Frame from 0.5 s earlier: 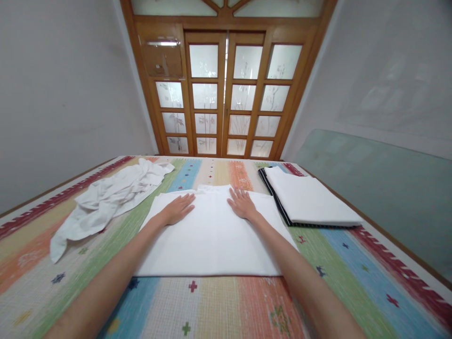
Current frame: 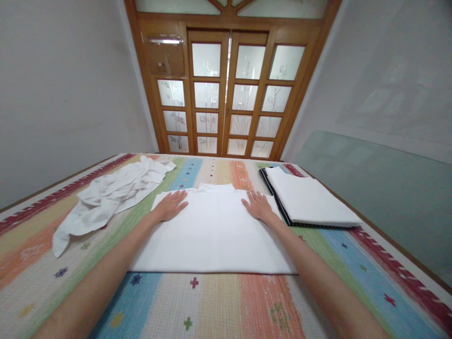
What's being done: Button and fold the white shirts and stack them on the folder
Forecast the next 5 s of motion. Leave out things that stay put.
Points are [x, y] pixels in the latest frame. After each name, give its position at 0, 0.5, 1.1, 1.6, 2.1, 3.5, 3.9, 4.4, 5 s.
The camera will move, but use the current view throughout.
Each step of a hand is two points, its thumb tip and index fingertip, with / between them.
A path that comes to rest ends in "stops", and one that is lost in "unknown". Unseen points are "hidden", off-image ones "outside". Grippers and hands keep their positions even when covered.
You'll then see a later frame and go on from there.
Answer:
left hand: [187, 203]/[187, 194] [187, 203]/[188, 194] [232, 272]/[237, 242] [204, 251]/[213, 231] [179, 209]/[172, 195] [185, 204]/[181, 198] [181, 198]/[176, 197] [169, 177]/[161, 169] [183, 202]/[182, 194]
right hand: [243, 200]/[248, 192] [243, 204]/[249, 194] [206, 199]/[211, 183] [221, 200]/[228, 184] unknown

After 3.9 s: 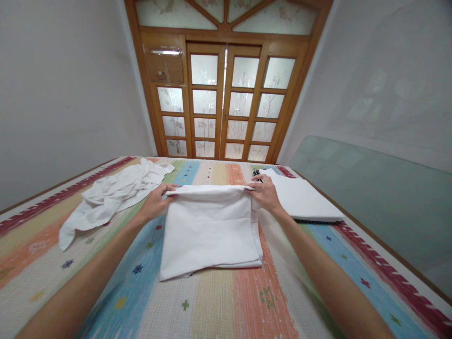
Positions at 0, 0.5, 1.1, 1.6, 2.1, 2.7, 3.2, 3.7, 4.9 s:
white folded shirt: [210, 221] [213, 210] [210, 224] [214, 219] [213, 217] [218, 223] [223, 219] [225, 217] [232, 219]
left hand: [180, 195]/[175, 195] [171, 174]/[163, 168] [182, 200]/[180, 194] [200, 242]/[206, 220] [207, 251]/[211, 225] [204, 227]/[205, 214] [203, 236]/[194, 223] [197, 209]/[190, 206] [211, 212]/[210, 207]
right hand: [246, 189]/[245, 188] [267, 175]/[267, 177] [232, 204]/[231, 197] [222, 273]/[212, 241] [238, 252]/[220, 239] [244, 245]/[229, 230] [244, 246]/[237, 247] [256, 220]/[259, 212] [250, 220]/[247, 214]

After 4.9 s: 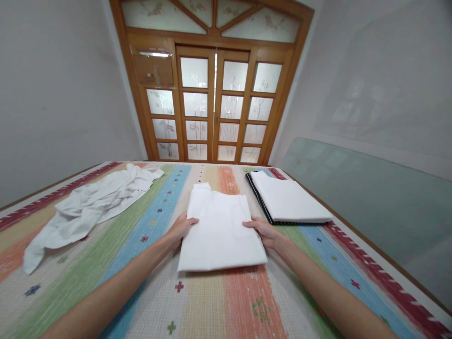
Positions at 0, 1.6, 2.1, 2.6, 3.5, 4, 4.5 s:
white folded shirt: [221, 227] [288, 197] [287, 194] [287, 198] stops
right hand: [241, 226]/[238, 220] [307, 198]/[308, 194] [308, 197]/[309, 191] [298, 192]/[296, 185] [260, 186]/[261, 183] [219, 203]/[220, 196] [219, 203]/[220, 196]

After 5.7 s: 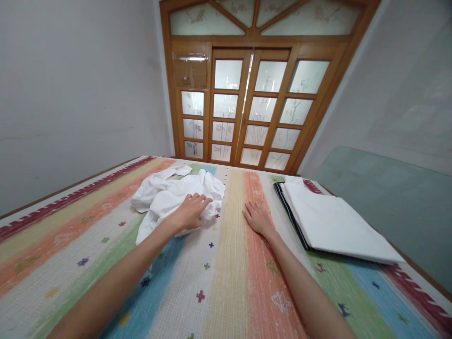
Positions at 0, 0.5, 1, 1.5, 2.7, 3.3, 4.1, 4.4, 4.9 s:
white long-sleeved shirt: [178, 200] [176, 202] [173, 198] [199, 190] [197, 216] [195, 244] [204, 239] stops
left hand: [200, 219]/[211, 204] [174, 203]/[181, 194] [182, 182]/[183, 178] [180, 179]/[178, 182] [185, 212]/[186, 196] [199, 207]/[210, 204] [198, 196]/[200, 199] [201, 210]/[199, 209] [200, 210]/[201, 207]
right hand: [245, 211]/[245, 204] [241, 210]/[240, 205] [211, 197]/[210, 198] [257, 158]/[256, 165] [214, 235]/[221, 227] [190, 212]/[190, 209] [264, 188]/[263, 187] [241, 194]/[238, 191] [219, 198]/[217, 198]

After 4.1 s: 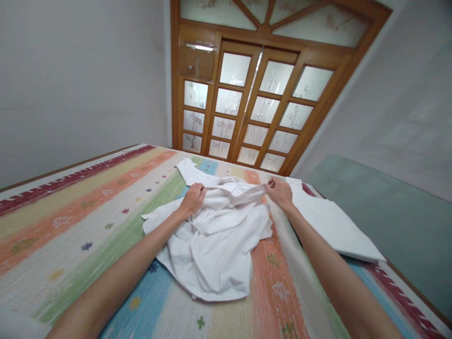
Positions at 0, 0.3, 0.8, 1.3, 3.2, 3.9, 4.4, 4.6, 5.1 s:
white long-sleeved shirt: [212, 231] [211, 231] [211, 232] [221, 218] [219, 208] [209, 218] [211, 207] [211, 206] [215, 201]
left hand: [204, 189]/[205, 192] [205, 203]/[203, 202] [205, 203]/[205, 200] [197, 190]/[197, 185] [174, 161]/[168, 157] [179, 189]/[178, 184] [188, 181]/[185, 178] [189, 181]/[186, 178] [190, 182]/[189, 180]
right hand: [268, 186]/[267, 186] [247, 191]/[244, 187] [225, 192]/[222, 193] [265, 169]/[261, 169] [308, 177]/[311, 179] unknown

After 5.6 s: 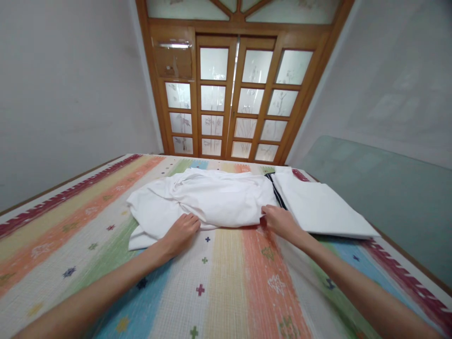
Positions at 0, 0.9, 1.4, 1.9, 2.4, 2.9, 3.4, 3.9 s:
white long-sleeved shirt: [205, 202] [217, 240] [218, 239] [213, 240] stops
left hand: [196, 228]/[197, 234] [143, 231]/[145, 231] [129, 199]/[126, 203] [176, 176]/[177, 177] [176, 207]/[179, 204] [142, 208]/[138, 213] [133, 192]/[133, 191] [136, 186]/[135, 180]
right hand: [268, 215]/[264, 217] [261, 190]/[263, 198] [181, 227]/[182, 207] [177, 199]/[175, 201] [210, 198]/[216, 191] [224, 207]/[217, 194] [230, 213]/[224, 208] [215, 221]/[215, 218]

